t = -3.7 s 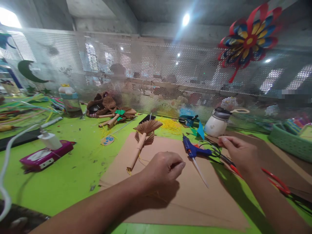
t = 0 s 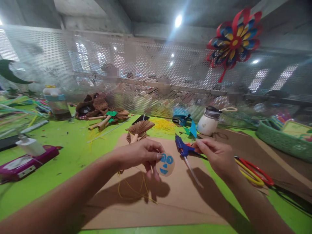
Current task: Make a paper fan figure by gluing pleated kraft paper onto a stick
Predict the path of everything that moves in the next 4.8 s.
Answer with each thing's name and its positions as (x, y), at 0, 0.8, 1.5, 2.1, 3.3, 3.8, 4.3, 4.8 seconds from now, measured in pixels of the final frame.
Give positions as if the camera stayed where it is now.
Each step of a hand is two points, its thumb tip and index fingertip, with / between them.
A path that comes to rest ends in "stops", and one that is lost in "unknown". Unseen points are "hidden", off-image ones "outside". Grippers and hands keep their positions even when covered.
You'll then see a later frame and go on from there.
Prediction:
pleated kraft paper fan on a stick with yellow string: (135, 137) (135, 137) (135, 137) (135, 137) (135, 137) (134, 142) (141, 129) (151, 128)
round paper cutout with blue face: (165, 164) (173, 165) (172, 163) (171, 163) (167, 167) (169, 164) (165, 173) (165, 173)
left hand: (170, 158)/(165, 162) (173, 164)/(175, 161) (171, 162)/(172, 161) (169, 165)/(170, 158) unknown
right hand: (196, 142)/(193, 147) (176, 163)/(180, 175) (176, 161)/(182, 171) (175, 161)/(179, 172) (171, 165)/(175, 173) (173, 162)/(177, 171) (171, 170)/(173, 177) (189, 149)/(191, 159)

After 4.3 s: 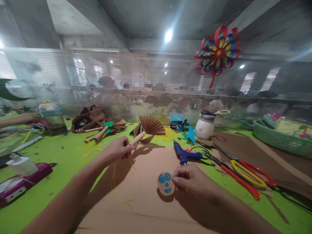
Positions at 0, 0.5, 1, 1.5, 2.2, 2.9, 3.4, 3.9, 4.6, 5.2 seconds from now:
pleated kraft paper fan on a stick with yellow string: (138, 138) (148, 136) (149, 138) (152, 141) (149, 143) (147, 140) (148, 141) (152, 140) stops
blue hot glue gun: (182, 154) (182, 154) (182, 154) (181, 154) (208, 137) (185, 156) (183, 157) (186, 154) stops
left hand: (136, 148)/(131, 151) (147, 142)/(145, 152) (149, 145)/(149, 152) (152, 149)/(151, 156) (150, 149)/(150, 154) (150, 148)/(148, 155) (151, 150)/(150, 158) (152, 149)/(152, 156) unknown
right hand: (172, 180)/(174, 187) (188, 155)/(191, 165) unknown

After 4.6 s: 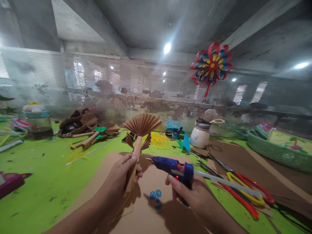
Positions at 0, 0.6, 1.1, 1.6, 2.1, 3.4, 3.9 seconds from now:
pleated kraft paper fan on a stick with yellow string: (146, 150) (147, 150) (148, 150) (148, 151) (149, 152) stops
blue hot glue gun: (177, 169) (181, 168) (181, 165) (181, 164) (182, 164) (181, 164) (185, 162)
right hand: (169, 177)/(169, 189) (173, 175)/(170, 188) (174, 171)/(171, 184) (175, 170)/(172, 180) (175, 168)/(174, 182) (174, 169)/(174, 186) (176, 169)/(174, 181)

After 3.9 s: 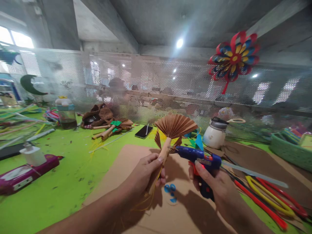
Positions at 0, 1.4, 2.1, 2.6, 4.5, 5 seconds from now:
pleated kraft paper fan on a stick with yellow string: (166, 147) (168, 149) (168, 148) (168, 149) (152, 141) (157, 144)
blue hot glue gun: (202, 158) (199, 161) (197, 162) (200, 160) hidden (192, 164)
left hand: (166, 159)/(164, 165) (165, 161)/(166, 166) (169, 161)/(166, 168) (171, 162)/(167, 168) (155, 149)/(154, 155) (159, 153)/(157, 158)
right hand: (194, 164)/(190, 175) (193, 165)/(189, 178) (190, 167)/(192, 185) (194, 165)/(191, 180) unknown

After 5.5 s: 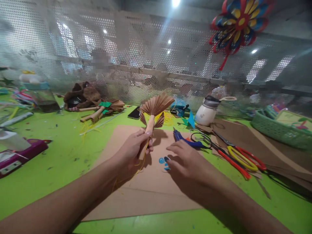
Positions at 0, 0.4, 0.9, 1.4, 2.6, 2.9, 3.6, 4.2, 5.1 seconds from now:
pleated kraft paper fan on a stick with yellow string: (150, 125) (152, 132) (155, 133) (162, 136) (170, 138) stops
round paper cutout with blue face: (164, 164) (164, 164) (166, 166) (170, 147) (172, 142) (171, 142) (168, 139) stops
left hand: (152, 134)/(151, 139) (156, 140)/(154, 145) (158, 142)/(157, 145) (165, 147)/(163, 151) (170, 152)/(168, 159) (170, 150)/(168, 158) (166, 147)/(164, 158) (166, 147)/(165, 156) (168, 150)/(166, 159)
right hand: (173, 160)/(167, 153) (168, 170)/(161, 153) (169, 162)/(163, 151) (175, 145)/(175, 141) (177, 140)/(177, 139) (177, 140)/(176, 139) (178, 140)/(176, 139) (172, 142)/(171, 150) (173, 142)/(174, 152)

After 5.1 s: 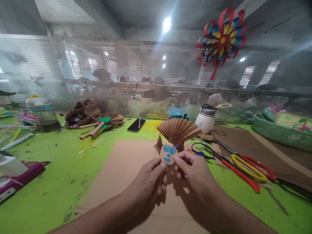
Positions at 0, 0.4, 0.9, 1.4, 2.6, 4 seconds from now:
left hand: (169, 164)/(167, 174) (169, 163)/(169, 173) (170, 163)/(169, 174) (171, 162)/(171, 173) (170, 165)/(167, 172) (168, 163)/(168, 166)
right hand: (173, 156)/(175, 166) (173, 156)/(175, 166) (172, 156)/(176, 168) (172, 157)/(175, 168) (180, 148)/(177, 150) (192, 147)/(190, 146)

